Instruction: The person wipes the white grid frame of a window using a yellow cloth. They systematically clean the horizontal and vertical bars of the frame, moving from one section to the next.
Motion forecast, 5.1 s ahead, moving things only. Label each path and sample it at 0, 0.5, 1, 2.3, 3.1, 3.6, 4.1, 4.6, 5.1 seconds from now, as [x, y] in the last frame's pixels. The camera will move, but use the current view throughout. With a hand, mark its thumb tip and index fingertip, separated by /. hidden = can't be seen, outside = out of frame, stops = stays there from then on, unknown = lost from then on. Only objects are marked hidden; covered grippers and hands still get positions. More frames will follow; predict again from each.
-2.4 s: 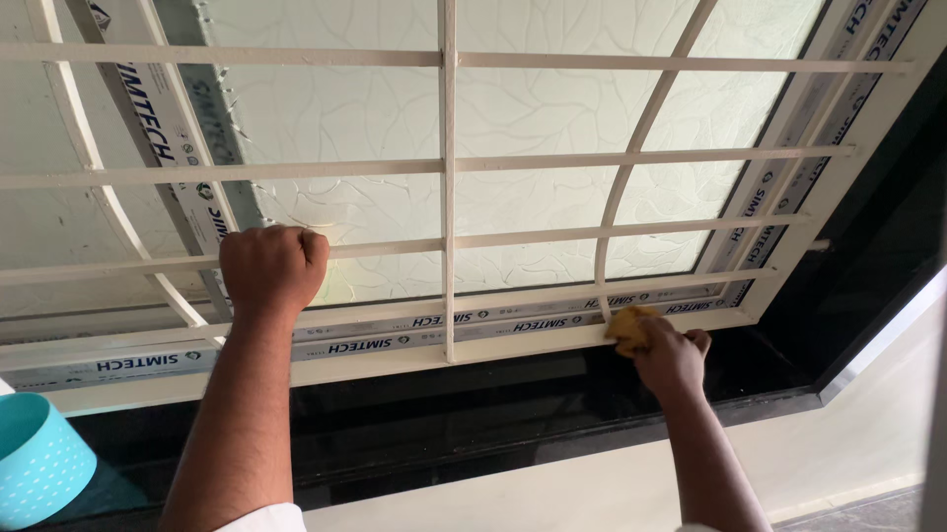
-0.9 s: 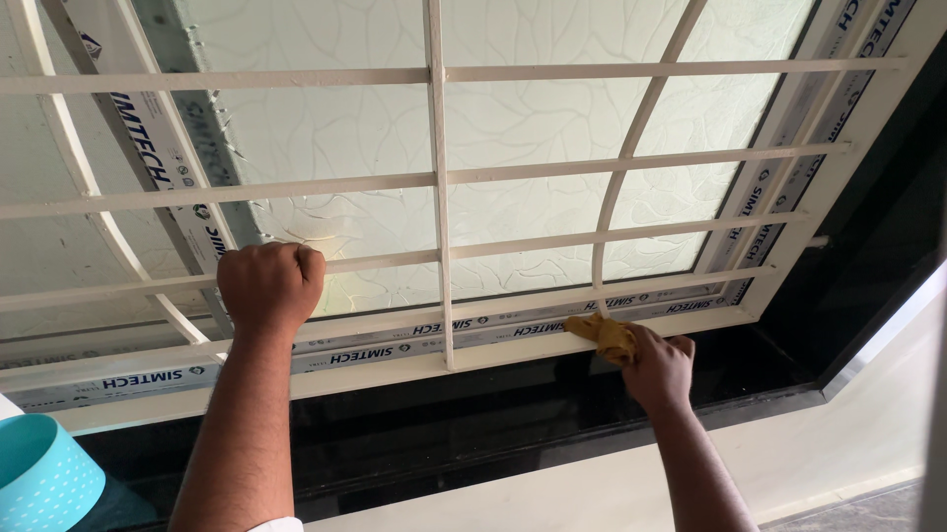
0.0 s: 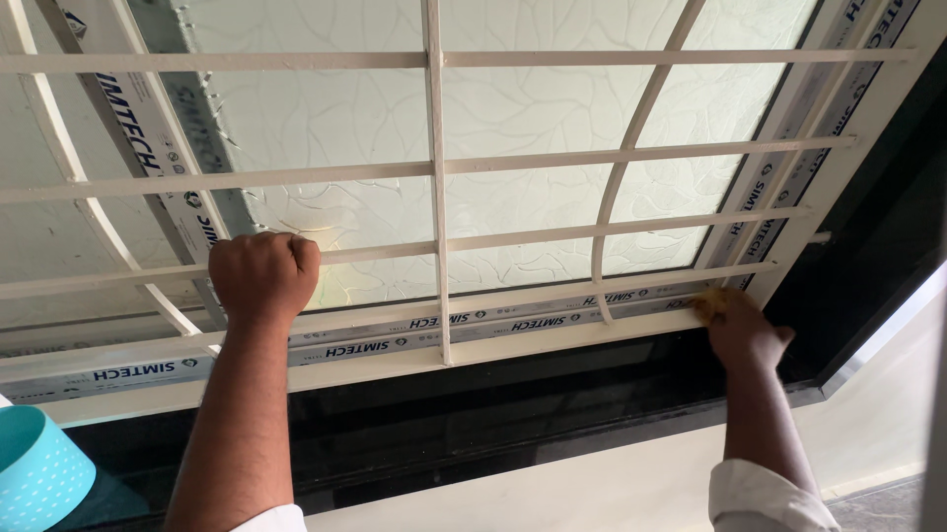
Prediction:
yellow cloth: [713, 304] [631, 327] [714, 308] [544, 341] [373, 357] [376, 368] [335, 368] [291, 384] [280, 401]
left hand: [291, 237]/[284, 268] [288, 239]/[285, 273] [289, 239]/[283, 273] [294, 235]/[284, 277] [398, 425]/[373, 385] [448, 382]/[421, 347] [351, 382]/[338, 359] [335, 383]/[323, 364] [257, 417]/[243, 406]
right hand: [712, 320]/[724, 292] [642, 341]/[638, 314] [708, 327]/[726, 304] [556, 370]/[553, 342] [386, 400]/[379, 353] [479, 377]/[476, 365] [517, 364]/[521, 342] stops

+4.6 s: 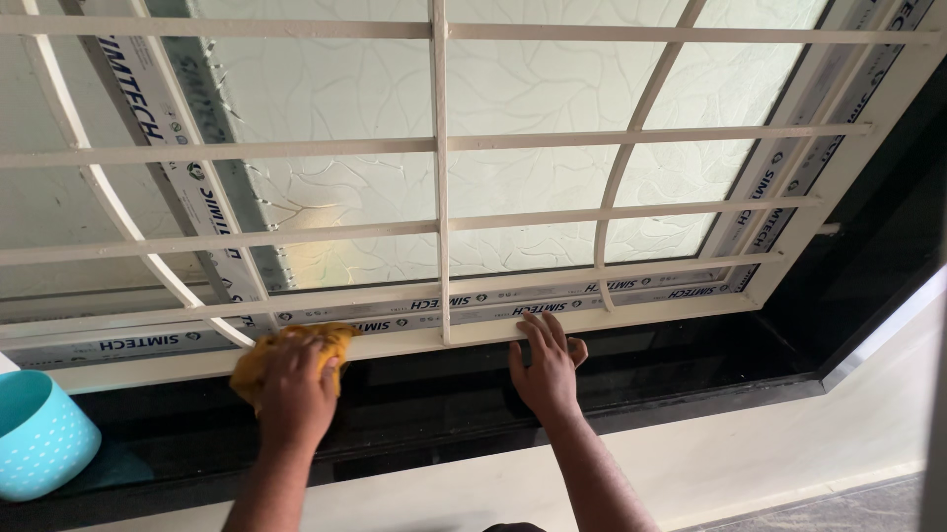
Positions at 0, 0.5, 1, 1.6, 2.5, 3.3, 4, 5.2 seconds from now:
yellow cloth: [289, 359] [277, 375] [182, 368] [147, 374] [140, 378] [98, 407] [90, 376] [210, 390]
left hand: [332, 360]/[321, 340] [254, 389]/[240, 378] [242, 371]/[235, 342] [185, 361]/[172, 344] [159, 412]/[150, 380] [92, 422]/[78, 401] [121, 352]/[100, 354] [258, 372]/[245, 359]

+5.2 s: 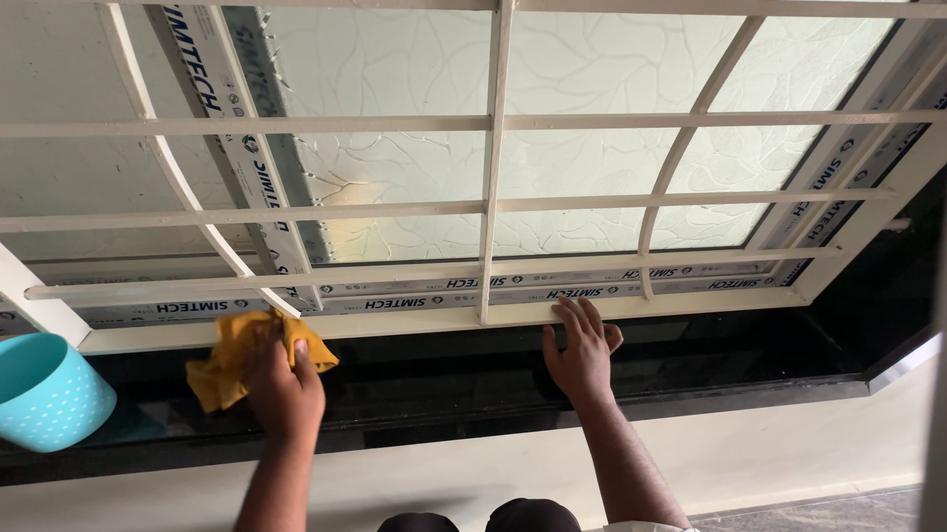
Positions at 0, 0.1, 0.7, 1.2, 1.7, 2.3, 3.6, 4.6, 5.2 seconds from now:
yellow cloth: [254, 356] [282, 359] [406, 285] [342, 288] [400, 280] [364, 259] [470, 276] [523, 273] [504, 279]
left hand: [300, 342]/[287, 328] [319, 344]/[316, 339] [447, 260]/[437, 261] [343, 273]/[337, 264] [431, 275]/[431, 258] [323, 243]/[320, 222] [450, 265]/[471, 253] [394, 244]/[380, 261] [382, 248]/[366, 284]
right hand: [549, 331]/[556, 310] [550, 331]/[557, 309] [552, 331]/[559, 310] [550, 330]/[557, 309] [551, 331]/[558, 308] [553, 330]/[559, 313] [481, 368]/[523, 303] [534, 277]/[549, 239] [492, 290]/[505, 255]

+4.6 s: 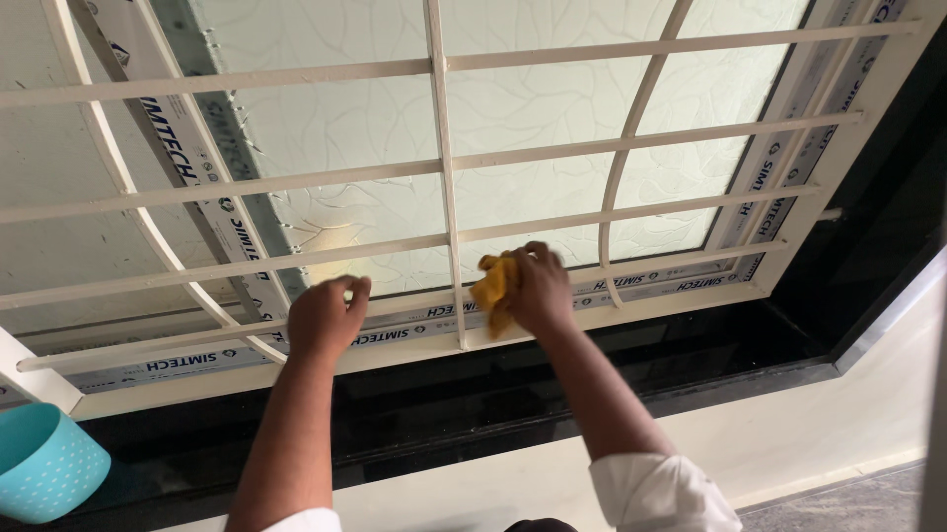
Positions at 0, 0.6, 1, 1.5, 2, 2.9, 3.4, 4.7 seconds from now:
yellow cloth: [496, 293] [476, 299] [486, 283] [458, 275] [456, 244] [474, 294] [439, 157] [472, 284]
left hand: [370, 279]/[360, 296] [360, 283]/[348, 319] stops
right hand: [506, 295]/[516, 259] [466, 311]/[474, 277] [508, 288]/[500, 255] [456, 301]/[430, 278] [463, 266]/[426, 237] [458, 332]/[448, 320] [456, 157]/[419, 117] [447, 319]/[438, 316]

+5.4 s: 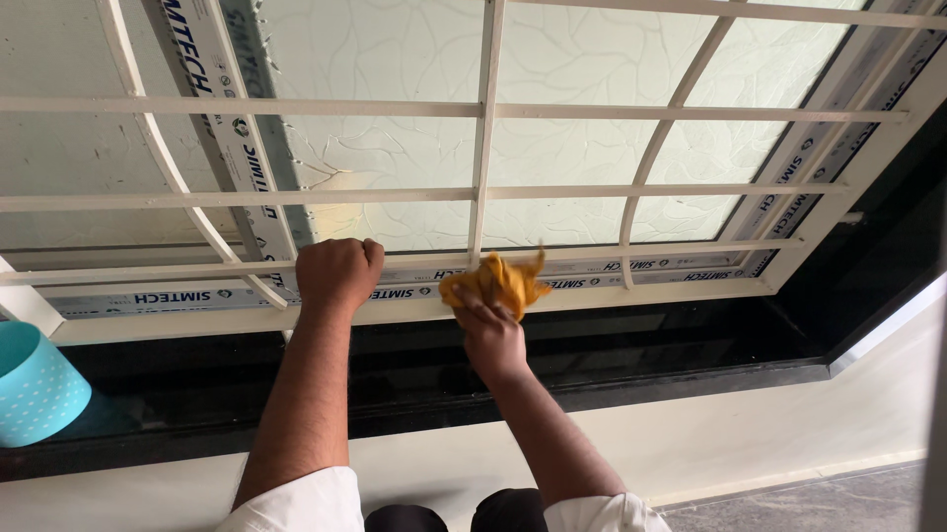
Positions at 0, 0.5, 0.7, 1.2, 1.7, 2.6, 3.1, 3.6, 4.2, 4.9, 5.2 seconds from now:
yellow cloth: [497, 287] [482, 294] [482, 300] [525, 302] [570, 299] [518, 297] [521, 295] [603, 284] [539, 297] [562, 300] [596, 296]
right hand: [470, 315]/[453, 306] [473, 329]/[457, 322] [481, 332]/[470, 336] [522, 324]/[512, 328] [573, 321]/[558, 323] [517, 321]/[492, 299] [483, 316]/[481, 285] [578, 297]/[590, 275] [501, 320]/[506, 296] [514, 326]/[517, 304] [571, 314]/[564, 295]

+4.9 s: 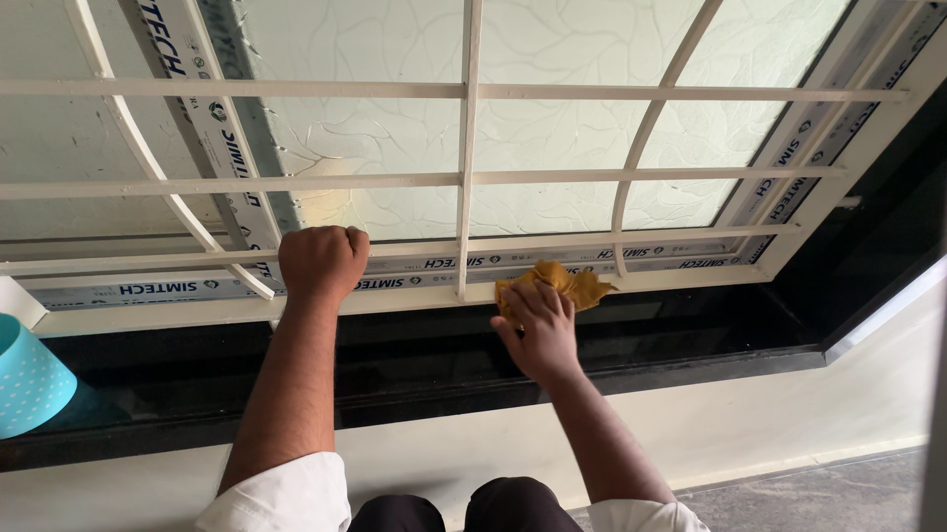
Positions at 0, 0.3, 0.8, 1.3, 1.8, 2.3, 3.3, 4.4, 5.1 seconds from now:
yellow cloth: [552, 290] [587, 285] [486, 308] [423, 308] [398, 288] [338, 286] [302, 250] [282, 271] [330, 270]
left hand: [351, 226]/[337, 267] [352, 227]/[338, 266] [355, 237]/[351, 232] [413, 305]/[402, 277] [449, 285]/[438, 262] [333, 291]/[325, 289] [286, 242]/[278, 233] [276, 264]/[283, 241] [347, 261]/[347, 240]
right hand: [503, 316]/[507, 294] [562, 304]/[555, 284] [491, 333]/[475, 302] [475, 288]/[452, 279] [521, 288]/[528, 276] stops

